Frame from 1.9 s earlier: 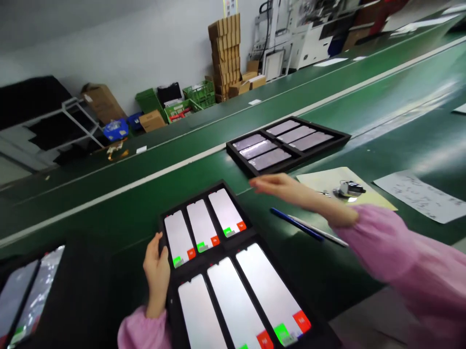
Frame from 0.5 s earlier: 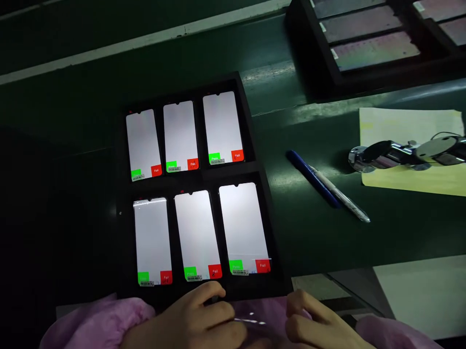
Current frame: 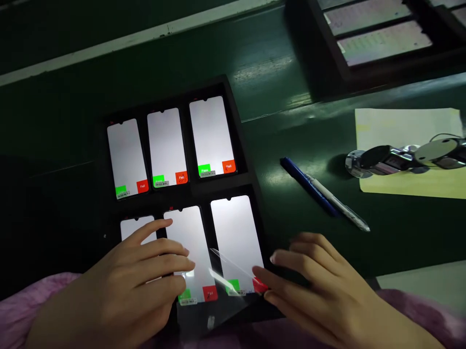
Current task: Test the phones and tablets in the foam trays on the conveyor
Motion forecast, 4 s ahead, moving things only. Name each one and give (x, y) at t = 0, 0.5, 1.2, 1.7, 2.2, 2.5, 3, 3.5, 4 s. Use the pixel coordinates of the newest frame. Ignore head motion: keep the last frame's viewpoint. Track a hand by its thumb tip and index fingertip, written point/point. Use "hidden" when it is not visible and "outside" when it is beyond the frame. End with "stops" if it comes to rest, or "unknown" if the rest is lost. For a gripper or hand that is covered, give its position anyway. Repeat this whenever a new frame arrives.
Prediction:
clear screen film with label: (233, 260) (233, 248) (231, 195) (229, 190) (228, 194) (231, 202) (237, 244) stops
clear screen film with label: (191, 247) (191, 247) (191, 247) (191, 247) (191, 247) (191, 247) (186, 270) (191, 250) (191, 211)
left hand: (170, 277)/(186, 292) (185, 228)/(199, 234) (159, 223)/(159, 214) (164, 218)/(171, 207) (168, 220)/(171, 219) (168, 305)/(180, 307) outside (113, 240)/(131, 234) (116, 225)/(127, 218)
right hand: (270, 287)/(255, 274) (287, 325)/(254, 309) (245, 200)/(245, 199) (244, 203)/(252, 201) (247, 197)/(245, 197) (255, 209)/(255, 212) outside (196, 303)/(205, 308) (185, 200)/(188, 201)

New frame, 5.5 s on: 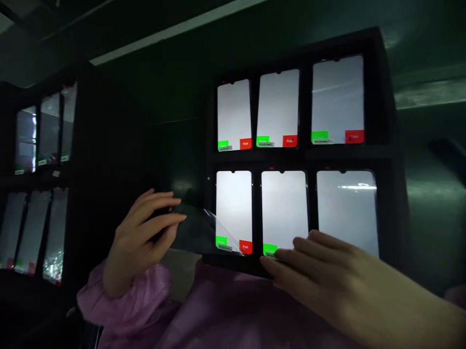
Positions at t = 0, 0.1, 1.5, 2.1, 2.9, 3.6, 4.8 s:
black foam tray of six phones: (282, 159) (282, 159) (282, 159) (282, 159) (279, 158) (300, 180) (300, 180)
clear screen film with label: (227, 218) (225, 214) (241, 156) (237, 159) (240, 218) stops
clear screen film with label: (338, 100) (338, 100) (338, 100) (338, 100) (338, 100) (338, 100) (348, 126)
left hand: (173, 218)/(185, 219) (179, 206)/(190, 208) (198, 240)/(213, 230) (199, 251)/(213, 233) (200, 131)/(200, 115) (270, 97)/(264, 102) (295, 114)/(320, 120)
right hand: (273, 274)/(251, 268) (267, 275)/(246, 269) (254, 150)/(262, 146) (251, 155)/(262, 153) unknown

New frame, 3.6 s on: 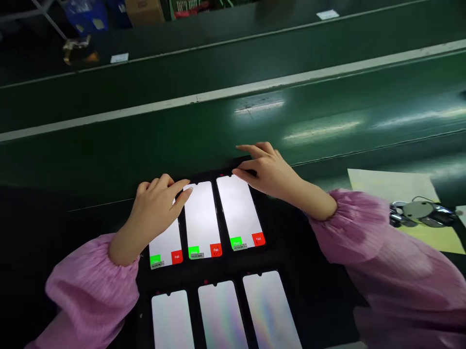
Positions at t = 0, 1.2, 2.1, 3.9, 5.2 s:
clear screen film with label: (241, 212) (237, 216) (235, 170) (213, 211) (213, 211)
clear screen film with label: (202, 220) (202, 220) (202, 220) (205, 231) (198, 178)
left hand: (186, 189)/(188, 184) (194, 218)/(210, 225) (189, 185)/(190, 182) (157, 252)/(174, 262) (156, 193)/(157, 196)
right hand: (233, 171)/(236, 176) (270, 245)/(257, 250) (253, 161)/(253, 163) (228, 276)/(224, 278) (209, 170)/(211, 173)

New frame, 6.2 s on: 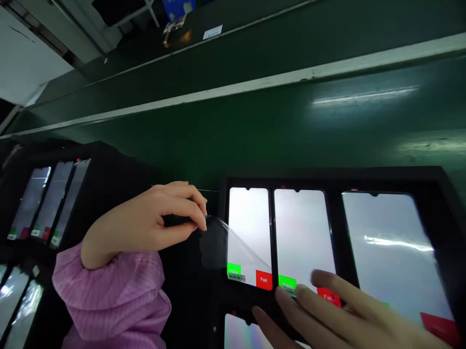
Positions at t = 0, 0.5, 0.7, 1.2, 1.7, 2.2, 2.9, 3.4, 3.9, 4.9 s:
clear screen film with label: (240, 242) (243, 234) (250, 174) (258, 161) (253, 171) (252, 177) (231, 237) stops
left hand: (190, 220)/(201, 234) (230, 183)/(232, 186) (228, 181)/(231, 191) (225, 178)/(234, 183) (229, 213)/(234, 184) (242, 236)/(236, 184) (208, 304)/(212, 249) (198, 317)/(199, 283) outside outside/(196, 338)
right hand: (280, 313)/(258, 303) (270, 230)/(258, 241) (269, 177)/(269, 178) (282, 173)/(283, 173) (277, 177)/(277, 176) (276, 186)/(278, 187) (275, 309)/(251, 274) outside outside outside

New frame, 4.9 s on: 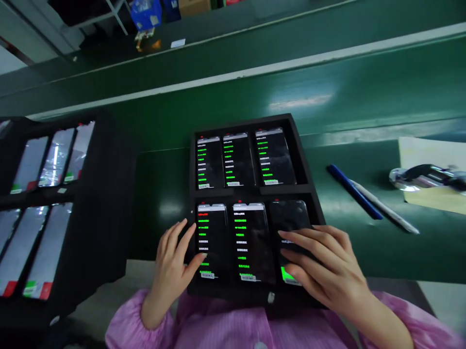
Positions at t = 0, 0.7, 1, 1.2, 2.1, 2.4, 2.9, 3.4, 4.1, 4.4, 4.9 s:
left hand: (197, 249)/(193, 224) (201, 246)/(201, 230) (231, 242)/(231, 225) (243, 247)/(241, 228) (201, 171)/(195, 152) (201, 186)/(205, 175) (193, 196)/(199, 183) (198, 255)/(207, 238) (200, 279)/(205, 262) (206, 264)/(207, 245) (191, 260)/(191, 239)
right hand: (287, 256)/(282, 253) (319, 256)/(304, 246) (303, 239)/(294, 223) (309, 227)/(297, 215) (256, 150)/(256, 145) (246, 190)/(246, 171) (236, 188)/(236, 177) (264, 280)/(260, 248) (309, 292)/(300, 277) (283, 281)/(275, 256) (273, 287)/(266, 254)

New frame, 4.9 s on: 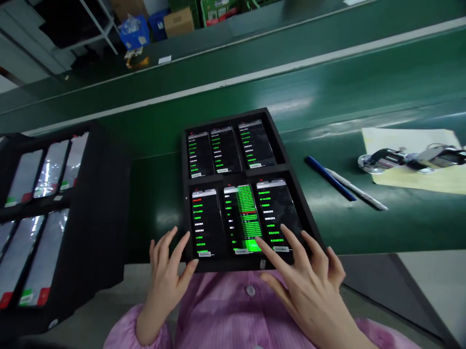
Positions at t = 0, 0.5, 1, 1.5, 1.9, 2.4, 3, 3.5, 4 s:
left hand: (189, 258)/(188, 236) (193, 230)/(200, 216) (195, 237)/(201, 223) (240, 257)/(241, 241) (190, 234)/(189, 218) (201, 227)/(192, 206) (206, 266)/(205, 239) stops
right hand: (266, 271)/(259, 243) (251, 238)/(250, 214) (266, 243)/(259, 221) (293, 229)/(289, 210) (295, 245)/(287, 232) (296, 243)/(291, 224) (296, 242)/(290, 223) (286, 237)/(281, 226) (245, 235)/(242, 220)

